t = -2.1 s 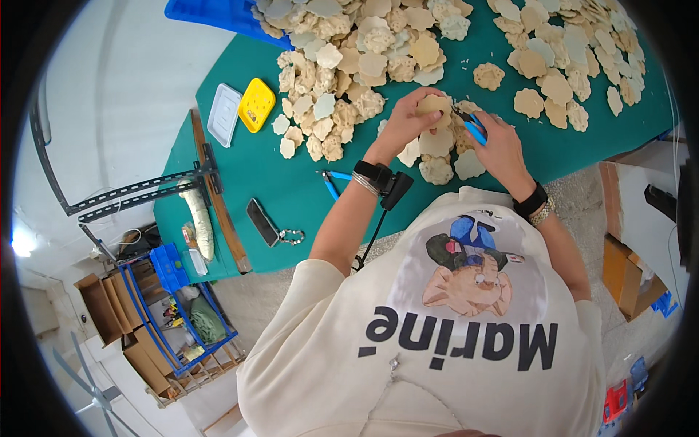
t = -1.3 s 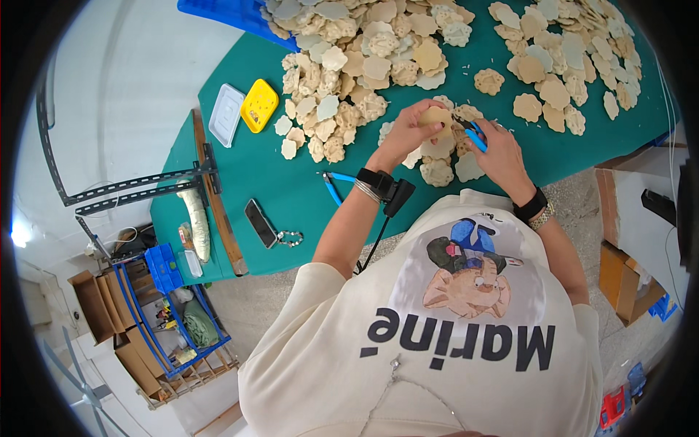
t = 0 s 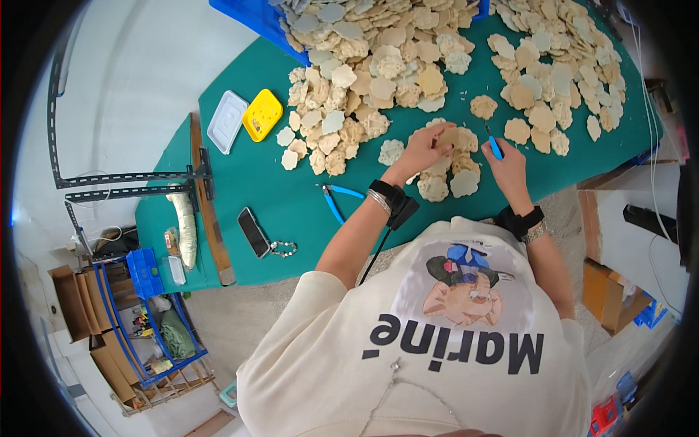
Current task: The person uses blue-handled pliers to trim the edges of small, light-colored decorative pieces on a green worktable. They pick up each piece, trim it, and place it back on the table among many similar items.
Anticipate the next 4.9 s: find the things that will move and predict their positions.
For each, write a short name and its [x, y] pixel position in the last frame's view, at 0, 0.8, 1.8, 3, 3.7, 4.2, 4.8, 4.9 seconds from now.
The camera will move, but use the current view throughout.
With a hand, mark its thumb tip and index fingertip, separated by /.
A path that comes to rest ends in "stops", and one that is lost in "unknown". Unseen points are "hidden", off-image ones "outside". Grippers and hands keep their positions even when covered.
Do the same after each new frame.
blue-handled pliers: [494, 145] [518, 131] [489, 137] [489, 134] [492, 132] [475, 133] [474, 143] [474, 142]
tan flower-shaped piece: hidden [427, 89] [461, 142] [462, 140] hidden hidden hidden hidden
pale grey flower-shaped piece: hidden hidden [431, 99] [431, 99] [426, 115] [437, 139] [443, 147] [443, 147]
left hand: [450, 146]/[454, 128] [418, 97]/[437, 81] [467, 139]/[467, 127] [456, 143]/[459, 138] [427, 120]/[429, 110] [438, 138]/[433, 119] [446, 146]/[449, 131] [446, 146]/[450, 131]
right hand: [483, 146]/[488, 145] [511, 133]/[514, 126] [489, 144]/[488, 128] [485, 138]/[487, 131] [488, 135]/[490, 127] [472, 139]/[473, 128] [476, 148]/[473, 130] [476, 148]/[475, 132]

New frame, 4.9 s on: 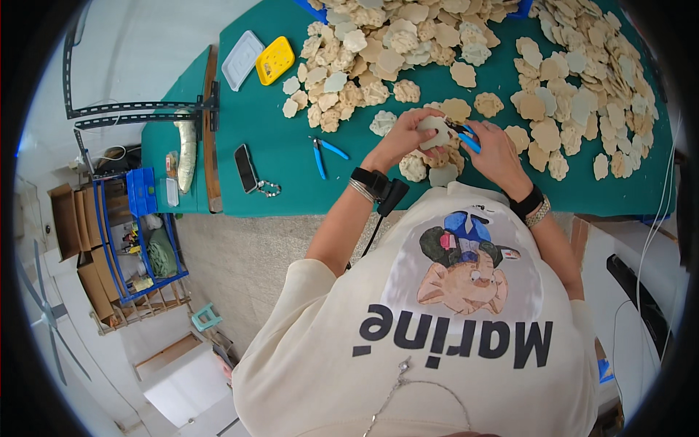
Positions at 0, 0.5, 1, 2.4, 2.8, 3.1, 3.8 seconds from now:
blue-handled pliers: [466, 137] [467, 138] [483, 130] [469, 131] [469, 133] [486, 127] [500, 122]
left hand: [436, 132]/[445, 118] [435, 135]/[445, 121] [435, 114]/[434, 113] [442, 118]/[449, 111] [444, 120]/[451, 114] [459, 116]/[461, 119] [465, 96]/[457, 84]
right hand: [466, 142]/[470, 127] [470, 142]/[471, 133] [480, 133]/[483, 126] [466, 137]/[469, 122] [474, 139]/[472, 126] [481, 127]/[485, 122] [494, 122]/[500, 113]

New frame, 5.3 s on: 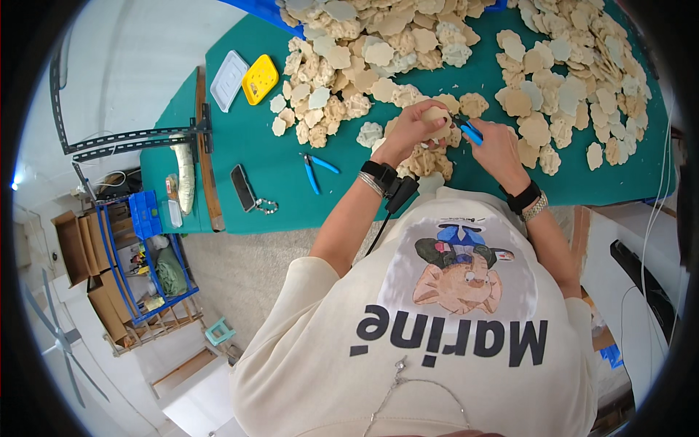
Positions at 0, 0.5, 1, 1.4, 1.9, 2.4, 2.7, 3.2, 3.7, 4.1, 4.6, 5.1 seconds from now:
blue-handled pliers: [470, 130] [498, 119] [494, 121] [474, 125] [470, 135] [466, 139] [466, 138] [478, 129] [476, 130] [460, 128] [460, 132] [457, 133]
beige flower-shaped piece: [436, 122] [483, 139] [483, 139] hidden hidden hidden hidden hidden hidden hidden hidden hidden
cream flower-shaped piece: [406, 96] [406, 93] [406, 91] [420, 112] [425, 124] [428, 133] [429, 133] [432, 127] hidden hidden hidden hidden
cream flower-shaped piece: [384, 90] [384, 90] [384, 90] [384, 90] [384, 90] [384, 90] [384, 90] [384, 90] [383, 90] [425, 122] stops
left hand: [446, 121]/[448, 114] [423, 113]/[439, 92] [409, 99]/[407, 85] [415, 110]/[418, 102] [427, 118]/[433, 103] [436, 127]/[440, 117] [437, 129]/[441, 118] [439, 122]/[441, 122] [391, 96]/[375, 94] [425, 121]/[426, 110] [430, 122]/[429, 113] [432, 125]/[432, 114]
right hand: [468, 134]/[470, 123] [487, 116]/[492, 110] [481, 120]/[488, 114] [467, 129]/[475, 123] [461, 141]/[471, 125] [457, 144]/[466, 130] [460, 144]/[467, 131] [468, 128]/[475, 124] [467, 131]/[475, 122] [453, 132]/[459, 119] [452, 138]/[459, 124] [457, 138]/[457, 126]

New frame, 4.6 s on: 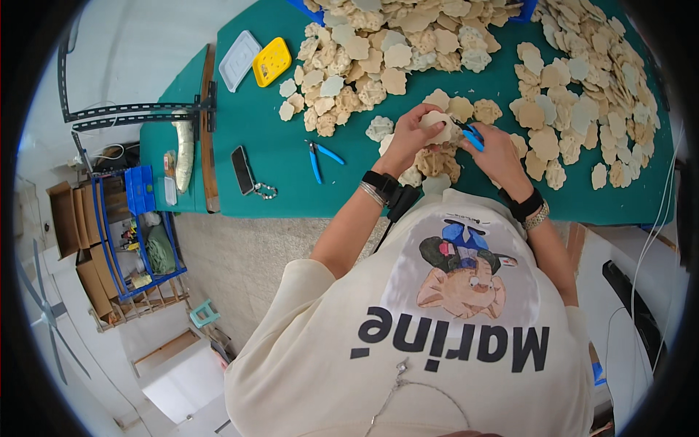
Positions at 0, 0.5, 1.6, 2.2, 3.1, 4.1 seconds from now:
blue-handled pliers: [472, 137] [468, 137] [475, 123] [466, 130] [464, 136] [490, 127]
beige flower-shaped piece: [394, 81] [394, 81] [417, 100] [434, 127] stops
cream flower-shaped piece: [398, 56] [398, 56] [398, 56] [398, 56] [398, 56] [394, 39]
left hand: [443, 123]/[443, 114] [445, 126]/[446, 115] [426, 103]/[419, 94] [445, 130]/[445, 113] [441, 131]/[445, 116] [403, 67]/[396, 51]
right hand: [463, 141]/[471, 128] [468, 142]/[470, 130] [468, 127]/[474, 115] [461, 139]/[465, 122] [463, 141]/[467, 130] [479, 126]/[490, 122]

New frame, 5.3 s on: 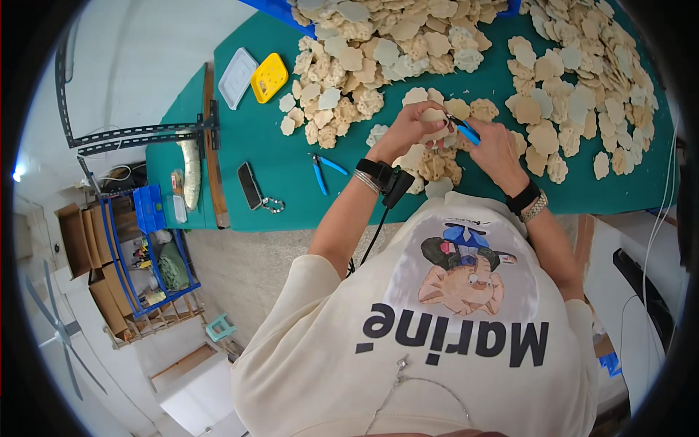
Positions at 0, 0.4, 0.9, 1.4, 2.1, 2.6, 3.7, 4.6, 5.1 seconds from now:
blue-handled pliers: [466, 131] [500, 117] [498, 121] [477, 118] [465, 137] [465, 139] [480, 132] [465, 135] [466, 135]
beige flower-shaped piece: hidden hidden [398, 34] [408, 96] [428, 135] [431, 137] hidden hidden hidden
cream flower-shaped piece: hidden hidden hidden hidden hidden hidden [385, 85] [433, 131] [434, 132]
left hand: [444, 124]/[447, 117] [426, 77]/[428, 73] [410, 38]/[387, 29] [390, 82]/[398, 79] [435, 134]/[442, 126] [440, 138]/[447, 127] [409, 94]/[388, 87] [440, 130]/[446, 120] [442, 129]/[448, 122]
right hand: [466, 134]/[468, 127] [489, 116]/[494, 112] [490, 120]/[496, 114] [472, 122]/[477, 113] [463, 142]/[465, 129] [468, 143]/[466, 131] [474, 133]/[479, 122] [463, 141]/[466, 126] [467, 140]/[469, 134]

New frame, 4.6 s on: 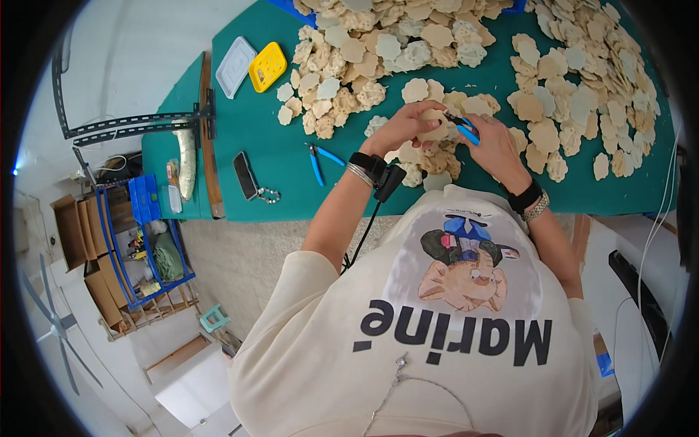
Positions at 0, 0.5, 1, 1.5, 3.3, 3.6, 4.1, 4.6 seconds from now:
blue-handled pliers: [465, 129] [466, 130] [498, 117] [484, 117] [498, 115] [496, 118] [467, 116] [470, 126]
pale grey flower-shaped piece: [415, 54] [415, 54] [417, 51] [411, 61] [445, 121] [445, 121] hidden hidden
pale grey flower-shaped piece: [388, 46] [388, 46] [388, 46] [388, 46] [391, 53] [385, 40] [424, 99] [437, 122]
left hand: [440, 123]/[446, 114] [443, 122]/[448, 116] [430, 61]/[416, 50] [407, 65]/[404, 54] [399, 71]/[400, 60] [390, 61]/[393, 51] [426, 101]/[428, 86] [439, 125]/[450, 106]
right hand: [464, 135]/[467, 120] [468, 134]/[470, 128] [492, 116]/[497, 110] [478, 118]/[484, 110] [489, 114]/[495, 109] [487, 116]/[494, 109] [459, 123]/[466, 109] [465, 133]/[469, 115]

